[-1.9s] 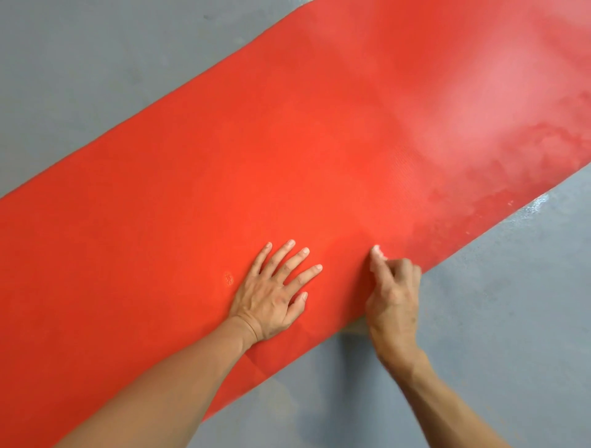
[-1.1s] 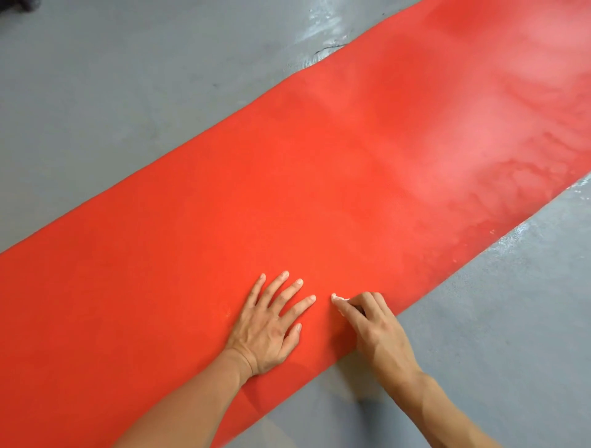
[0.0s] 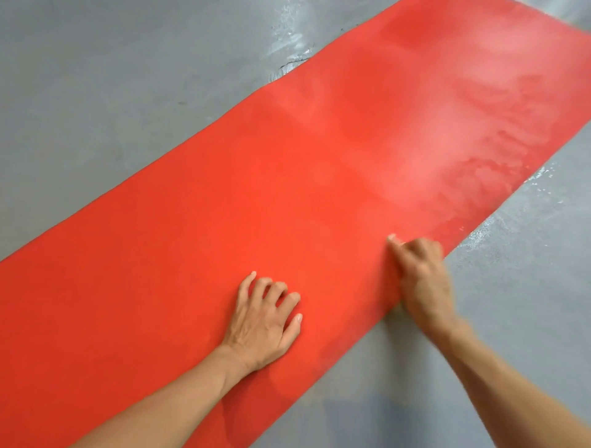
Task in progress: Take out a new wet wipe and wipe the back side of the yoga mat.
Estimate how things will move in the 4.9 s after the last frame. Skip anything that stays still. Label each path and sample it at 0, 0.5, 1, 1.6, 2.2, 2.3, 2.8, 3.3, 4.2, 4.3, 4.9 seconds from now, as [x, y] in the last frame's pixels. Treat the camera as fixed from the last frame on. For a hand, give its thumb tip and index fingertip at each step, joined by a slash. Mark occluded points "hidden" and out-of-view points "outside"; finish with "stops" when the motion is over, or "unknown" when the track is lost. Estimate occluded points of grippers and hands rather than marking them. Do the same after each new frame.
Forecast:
crumpled white wet wipe: [393, 238] [404, 209] [371, 191] [332, 198] [304, 185] [302, 179] [308, 204] [325, 205] [284, 182] [313, 155] [325, 122]
left hand: [297, 315]/[294, 297] [284, 217]/[280, 193] [283, 221]/[281, 193] [281, 223]/[280, 193] [282, 225]/[281, 193] [283, 225]/[282, 194] [281, 222]/[278, 195] [290, 197]/[276, 185] [276, 182]/[262, 165] stops
right hand: [409, 260]/[398, 237] [416, 231]/[411, 210] [367, 207]/[368, 194] [333, 219]/[332, 201] [313, 194]/[311, 191] [310, 188]/[309, 187] [319, 223]/[312, 202] [330, 230]/[327, 204] [294, 183]/[290, 182] [321, 154]/[319, 158] [336, 121]/[332, 124]

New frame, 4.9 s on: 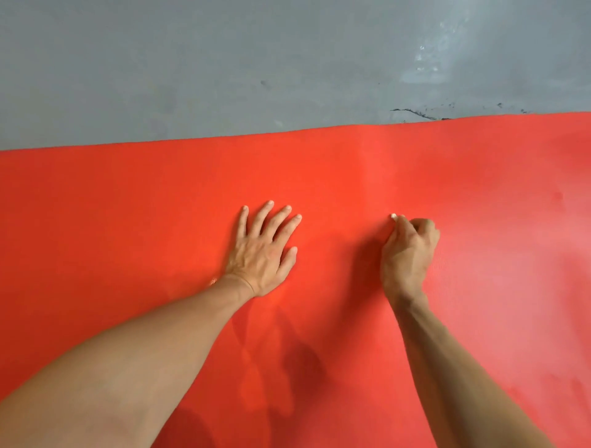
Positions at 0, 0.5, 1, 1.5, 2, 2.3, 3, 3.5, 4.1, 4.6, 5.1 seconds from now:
crumpled white wet wipe: [393, 217] [372, 180] [339, 179] [306, 179] [300, 165] [332, 129] [320, 135] [381, 200] [420, 349] [544, 405] [587, 394]
left hand: [293, 247]/[295, 216] [303, 224]/[297, 208] [293, 206]/[289, 196] [300, 193]/[302, 171] [295, 193]/[287, 167] [296, 192]/[285, 167] [296, 191]/[284, 166] [302, 195]/[283, 172] [410, 350]/[425, 317] [414, 377]/[443, 359] [416, 378]/[445, 360]
right hand: [406, 227]/[400, 223] [375, 193]/[369, 186] [345, 188]/[343, 189] [315, 188]/[308, 187] [313, 173]/[302, 166] [330, 138]/[330, 143] [335, 143]/[325, 134] [392, 213]/[382, 198] [429, 386]/[432, 349] [548, 441]/[559, 415] outside

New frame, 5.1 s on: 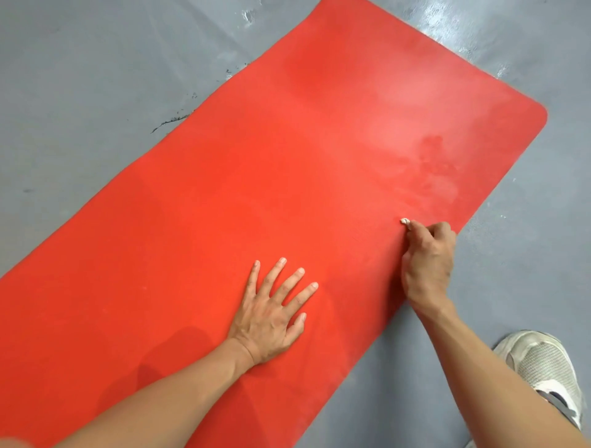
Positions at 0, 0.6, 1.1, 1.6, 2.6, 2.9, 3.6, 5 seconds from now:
crumpled white wet wipe: [405, 223] [314, 249] [305, 245] [275, 250] [252, 212] [284, 157] [234, 156] [196, 100]
left hand: [302, 312]/[312, 281] [303, 313]/[312, 280] [301, 310]/[309, 280] [267, 258]/[249, 227] [236, 218]/[220, 195] [235, 217]/[221, 195] [204, 189]/[189, 171] [207, 190]/[190, 172]
right hand: [419, 234]/[413, 223] [328, 265]/[319, 244] [321, 259]/[310, 241] [284, 261]/[279, 251] [262, 223]/[255, 219] [292, 173]/[282, 171] [245, 156]/[240, 155] [211, 105]/[202, 104]

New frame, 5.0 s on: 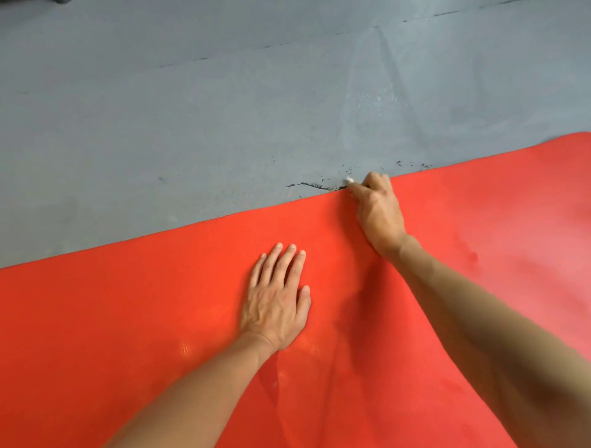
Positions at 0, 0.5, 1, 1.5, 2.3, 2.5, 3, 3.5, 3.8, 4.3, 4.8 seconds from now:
crumpled white wet wipe: [349, 181] [392, 185] [432, 171] [472, 177] [440, 250] [493, 232] [501, 252] [512, 272] [513, 297] [523, 331] [575, 369]
left hand: [304, 285]/[298, 252] [312, 290]/[308, 258] [407, 280]/[398, 243] [402, 281]/[394, 246] [400, 281]/[393, 246] [402, 280]/[395, 245] [403, 278]/[396, 245] [425, 325]/[417, 283] [424, 345]/[427, 300] [429, 379]/[428, 322] [433, 408]/[443, 367]
right hand: [362, 195]/[352, 187] [398, 194]/[392, 197] [440, 182]/[431, 180] [492, 194]/[478, 177] [461, 261]/[442, 250] [504, 254]/[495, 235] [515, 272]/[504, 258] [527, 303]/[517, 275] [526, 321]/[518, 301] [542, 357]/[526, 334] outside/[577, 380]

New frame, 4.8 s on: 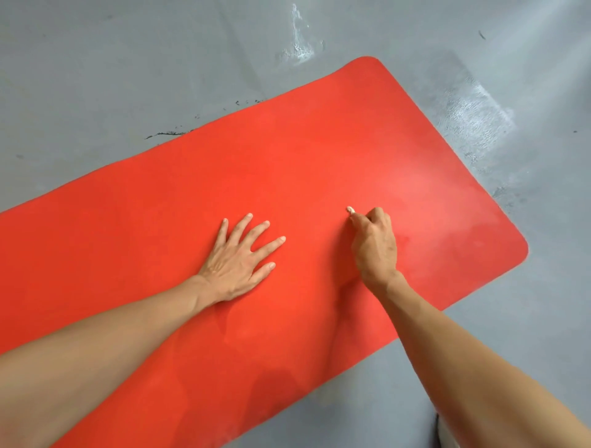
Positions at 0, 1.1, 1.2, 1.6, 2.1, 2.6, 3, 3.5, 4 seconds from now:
crumpled white wet wipe: [351, 211] [361, 286] [331, 320] [365, 312] [435, 255] [431, 243] [464, 212] [401, 205] [365, 181]
left hand: [271, 264]/[280, 239] [319, 292]/[334, 269] [318, 294]/[334, 271] [349, 295]/[364, 271] [373, 271]/[385, 248] [378, 256]/[382, 226] [375, 240]/[374, 210] [370, 234]/[366, 203] [359, 202]/[354, 153]
right hand: [360, 225]/[356, 219] [361, 304]/[361, 291] [340, 340]/[333, 321] [373, 331]/[370, 311] [440, 268]/[434, 266] [437, 254]/[431, 251] [466, 219]/[458, 225] [407, 213]/[401, 213] [376, 193]/[368, 185]

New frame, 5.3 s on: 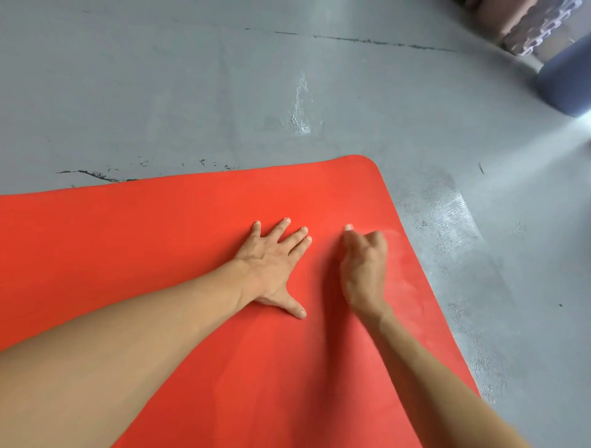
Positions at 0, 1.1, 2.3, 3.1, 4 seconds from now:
crumpled white wet wipe: [348, 228] [304, 213] [357, 169] [336, 156] [343, 156]
left hand: [306, 313]/[310, 234] [290, 301]/[300, 220] [284, 292]/[303, 219] stops
right hand: [353, 237]/[346, 245] [315, 225]/[305, 215] [359, 178]/[352, 184] [344, 165]/[335, 166] [350, 160]/[343, 160]

